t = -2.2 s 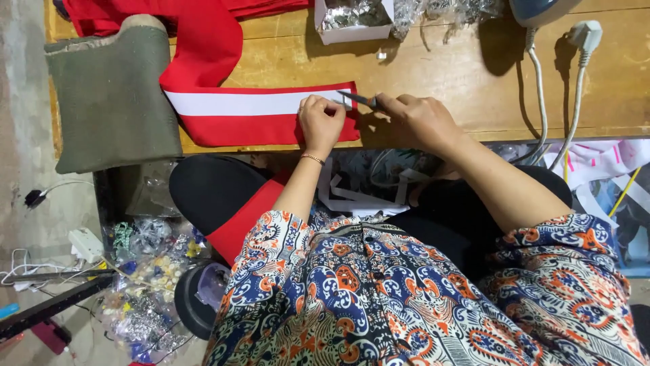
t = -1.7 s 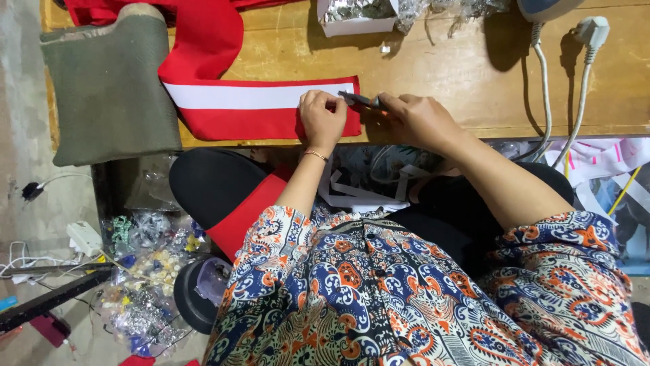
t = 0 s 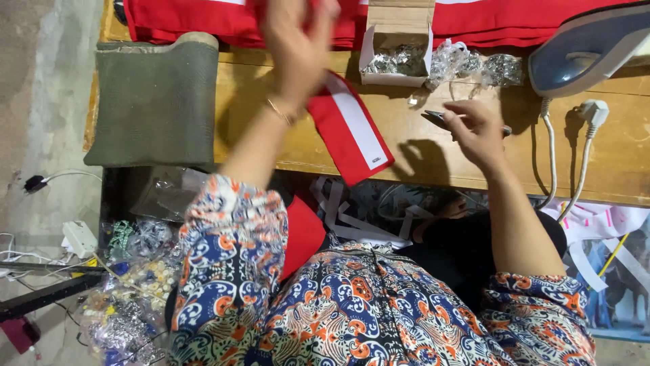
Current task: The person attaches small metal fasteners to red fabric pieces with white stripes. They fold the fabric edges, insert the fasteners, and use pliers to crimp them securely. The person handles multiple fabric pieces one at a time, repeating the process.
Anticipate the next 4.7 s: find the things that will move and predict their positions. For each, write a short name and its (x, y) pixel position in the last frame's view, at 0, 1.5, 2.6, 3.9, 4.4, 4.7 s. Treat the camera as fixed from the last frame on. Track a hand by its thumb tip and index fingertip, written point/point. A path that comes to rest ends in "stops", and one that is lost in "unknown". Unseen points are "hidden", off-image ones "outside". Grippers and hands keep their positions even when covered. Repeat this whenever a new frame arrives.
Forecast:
red fabric strip with white stripe: (340, 117) (387, 160) (397, 149) (393, 148) (391, 147) (383, 156)
pliers with orange and gray handles: (455, 123) (479, 140) stops
left hand: outside (384, 135)/(391, 105) (381, 132)/(383, 134) (378, 120)/(380, 123) (374, 116)/(385, 113) (391, 122)/(394, 114)
right hand: (445, 113)/(443, 106) (401, 125)/(407, 114) (485, 73)/(482, 68) (465, 81)/(473, 93) (460, 90)/(461, 93) (404, 114)/(403, 118)

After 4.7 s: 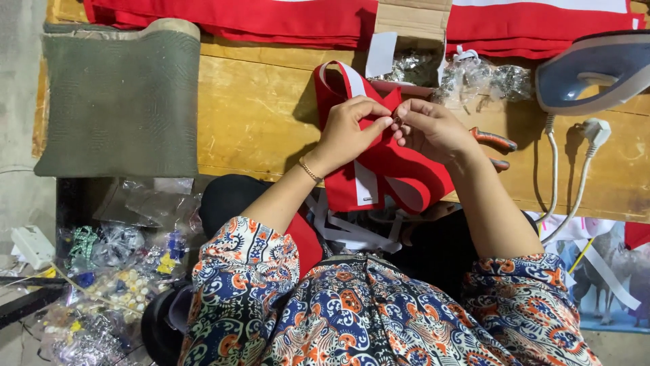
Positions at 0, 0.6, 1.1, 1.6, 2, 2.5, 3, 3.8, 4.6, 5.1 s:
left hand: (388, 121)/(392, 113) (384, 114)/(385, 113) (393, 122)/(396, 120) (392, 127)/(396, 123) (390, 127)/(396, 123) (381, 119)/(378, 90) (371, 112)/(371, 91) (375, 106)/(382, 106) (391, 122)/(391, 108) (391, 121)/(391, 107)
right hand: (400, 112)/(398, 116) (392, 118)/(395, 110) (395, 118)/(397, 119) (396, 118)/(398, 119) (397, 119)/(395, 118) (397, 130)/(397, 124) (394, 116)/(397, 111) stops

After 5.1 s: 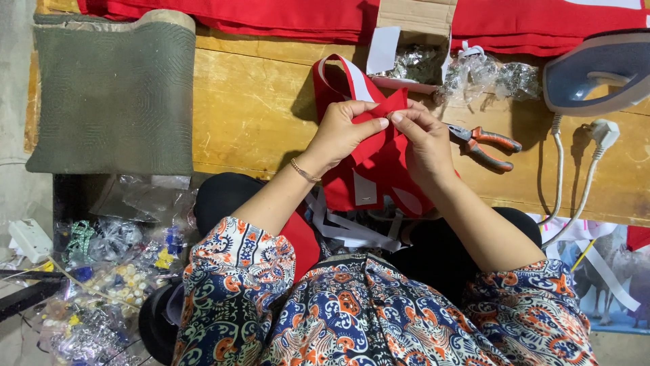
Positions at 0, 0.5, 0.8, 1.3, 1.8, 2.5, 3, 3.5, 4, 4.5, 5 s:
red fabric strip with white stripe: (378, 153) (380, 154) (381, 157) (382, 157) (386, 154) (385, 155) (386, 154) (388, 152) (383, 151) (378, 151) (394, 150)
left hand: (392, 122)/(392, 107) (390, 122)/(391, 110) (385, 124)/(392, 112) (381, 122)/(390, 115) (390, 131)/(398, 133) (391, 128)/(404, 119) (387, 132)/(396, 132) (391, 130)/(394, 132) (379, 128)/(364, 100) (372, 126)/(365, 101) (379, 119)/(387, 104)
right hand: (393, 116)/(394, 116) (388, 121)/(394, 118) (385, 122)/(400, 91) (397, 122)/(395, 123) (398, 132)/(404, 124) (401, 129)/(408, 131) (402, 132)/(404, 131) (398, 131)/(407, 133) (398, 134)/(392, 133) (379, 150)/(377, 145) (413, 71)/(413, 74)

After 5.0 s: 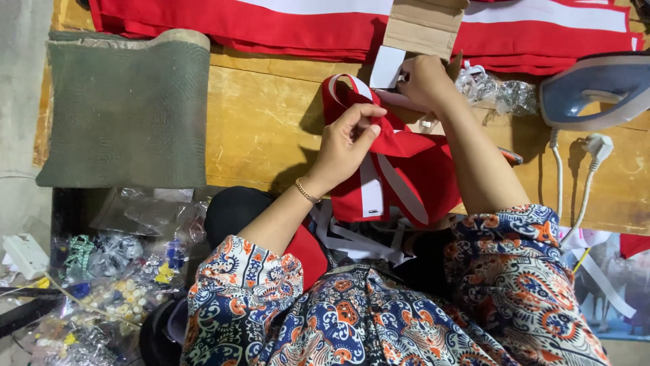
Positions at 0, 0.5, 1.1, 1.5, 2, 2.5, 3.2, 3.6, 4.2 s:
red fabric strip with white stripe: (391, 158) (384, 158) (386, 160) (389, 160) (388, 169) (380, 162) (377, 162) (378, 162) (380, 166)
left hand: (377, 128)/(384, 113) (376, 134)/(388, 118) (379, 135)/(392, 118) (378, 125)/(389, 113) (394, 135)/(395, 133) (394, 137)/(395, 136) (389, 131)/(390, 142) (388, 133)/(392, 145) (399, 151)/(396, 148)
right hand: (406, 84)/(407, 86) (414, 82)/(406, 78) (419, 73)/(423, 71) (427, 148)/(438, 121) (407, 131)/(408, 125) (393, 148)/(402, 140) (397, 148)/(398, 148) (396, 151)/(397, 151) (397, 155)/(403, 148)

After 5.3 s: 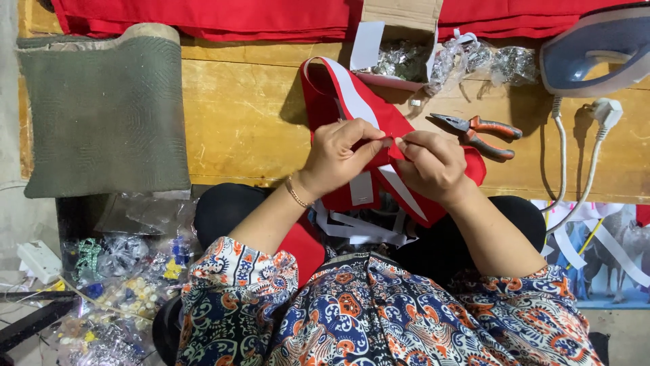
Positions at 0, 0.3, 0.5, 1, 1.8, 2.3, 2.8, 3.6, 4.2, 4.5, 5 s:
small metal backing plate: hidden hidden hidden hidden hidden hidden (392, 119) (385, 130) (383, 132) (382, 122) (380, 115)
left hand: (384, 139)/(384, 136) (364, 127)/(357, 118) (376, 125)/(358, 109) (376, 130)/(367, 111) (373, 130)/(367, 109) (371, 119)/(362, 105) (380, 122)/(381, 107) (379, 129)/(383, 114) (377, 129)/(384, 120) (384, 135)/(383, 101) (378, 115)/(378, 98)
right hand: (402, 139)/(403, 147) (394, 142)/(401, 135) (385, 138)/(388, 140) (386, 133)/(385, 131) (381, 133)/(382, 125) (390, 122)/(385, 116) (397, 121)/(397, 113) (386, 134)/(388, 125) (384, 140)/(381, 129) (384, 130)/(387, 127) (381, 125)/(383, 122)

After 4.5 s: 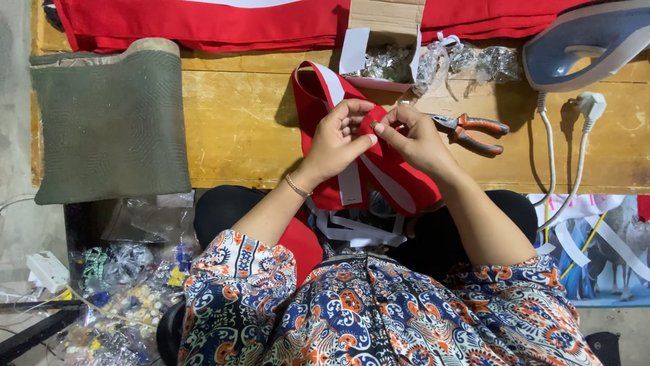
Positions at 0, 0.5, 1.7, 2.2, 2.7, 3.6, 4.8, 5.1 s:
red fabric strip with white stripe: (368, 148) (368, 148) (360, 146) (340, 145) (337, 142) (333, 147) (328, 150) (329, 151)
pliers with orange and gray handles: (461, 127) (461, 127) (461, 127) (464, 121) (439, 133) (359, 172) (351, 161) (367, 160)
small metal backing plate: (373, 125) (369, 119) (355, 96) (362, 100) (361, 100) (361, 107) (360, 102) hidden
left hand: (375, 137)/(372, 105) (368, 118)/(367, 102) (356, 100)/(355, 90) (361, 106)/(365, 94) (359, 104)/(363, 93) (362, 113)/(366, 100) (358, 110)/(365, 98) (352, 107)/(359, 98)
right hand: (375, 133)/(378, 130) (371, 128)/(373, 125) (413, 108)/(424, 106) (477, 139)/(484, 119) (438, 141)/(435, 143) (402, 183)/(372, 182) (384, 171)/(389, 183) (386, 184)/(380, 155)

